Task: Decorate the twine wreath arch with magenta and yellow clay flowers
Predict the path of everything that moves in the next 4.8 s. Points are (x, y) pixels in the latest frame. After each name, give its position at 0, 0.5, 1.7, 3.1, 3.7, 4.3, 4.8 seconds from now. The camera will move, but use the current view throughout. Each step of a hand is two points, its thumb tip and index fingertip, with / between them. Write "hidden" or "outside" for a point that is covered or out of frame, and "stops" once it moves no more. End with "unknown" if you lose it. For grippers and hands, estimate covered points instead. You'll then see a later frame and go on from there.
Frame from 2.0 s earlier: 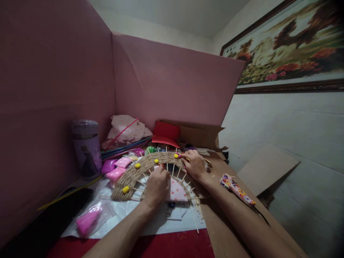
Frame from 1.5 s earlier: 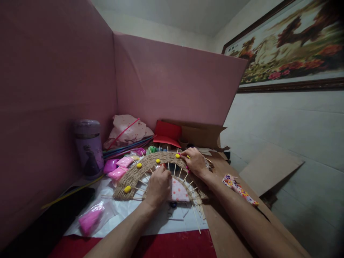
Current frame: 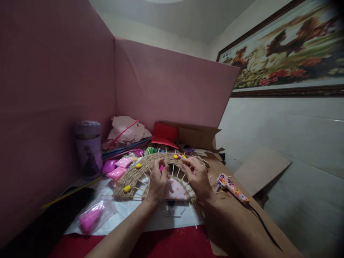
magenta clay lump: (162, 168) (179, 179) (182, 181) (173, 175) hidden hidden hidden
left hand: (168, 164)/(166, 161) (180, 170)/(184, 167) (182, 178)/(179, 176) (176, 173)/(176, 169) (185, 175)/(178, 183) stops
right hand: (184, 164)/(180, 161) (181, 181)/(178, 179) (181, 181)/(179, 179) (189, 174)/(186, 172) (184, 178)/(183, 178) stops

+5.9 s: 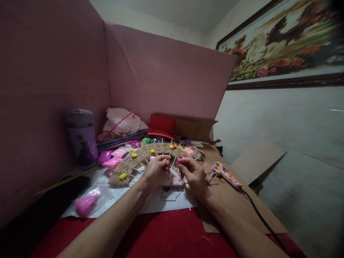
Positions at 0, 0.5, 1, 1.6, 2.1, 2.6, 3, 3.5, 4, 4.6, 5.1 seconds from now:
left hand: (171, 161)/(171, 158) (178, 163)/(174, 169) (176, 159)/(173, 171) (177, 160)/(172, 171) (178, 161)/(174, 172) (179, 162)/(173, 171) stops

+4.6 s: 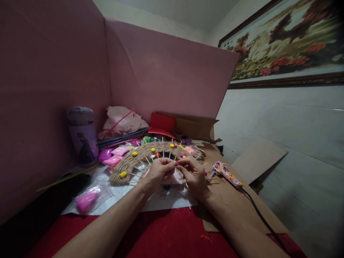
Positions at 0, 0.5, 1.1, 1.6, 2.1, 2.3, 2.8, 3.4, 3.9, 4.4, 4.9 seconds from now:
small magenta clay petal: (177, 163) (177, 163) (178, 163) (177, 164) (181, 155) (178, 146) (175, 146) stops
left hand: (179, 161)/(175, 168) (178, 160)/(173, 168) (179, 160)/(174, 167) (178, 160)/(173, 168) (171, 161)/(172, 163) (167, 158)/(167, 162) (167, 161)/(167, 165) stops
right hand: (178, 166)/(178, 166) (179, 164)/(178, 164) (179, 164)/(178, 164) (178, 165)/(178, 165) (182, 158)/(181, 160) (180, 148)/(180, 151) (176, 147)/(177, 150) (174, 148)/(175, 151) (175, 148)/(176, 151) (176, 148)/(176, 150) (177, 152)/(174, 148)

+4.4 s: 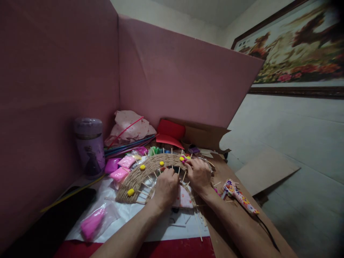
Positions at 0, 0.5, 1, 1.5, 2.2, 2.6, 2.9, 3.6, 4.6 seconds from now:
left hand: (175, 179)/(176, 181) (176, 178)/(177, 182) (176, 178)/(176, 182) (176, 178)/(176, 181) (176, 178)/(176, 182) (175, 178)/(176, 182) (176, 178)/(176, 182) (175, 177)/(181, 171) (190, 179)/(185, 179)
right hand: (186, 163)/(186, 164) (187, 168)/(184, 162) (188, 167)/(185, 165) (184, 169)/(181, 164) (187, 166)/(182, 160) (190, 166)/(185, 159) (188, 166)/(183, 160) (194, 169)/(188, 160) (190, 185)/(186, 184)

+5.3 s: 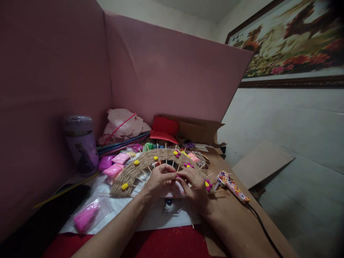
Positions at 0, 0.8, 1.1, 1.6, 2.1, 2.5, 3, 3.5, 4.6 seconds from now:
left hand: (179, 174)/(173, 171) (179, 173)/(175, 170) (179, 174)/(174, 170) (176, 168)/(175, 168) (181, 172)/(179, 179) (178, 168)/(173, 181) (179, 170)/(174, 181) stops
right hand: (178, 178)/(176, 177) (180, 177)/(177, 171) (178, 178)/(175, 178) (182, 172)/(182, 170) (180, 177)/(181, 177) stops

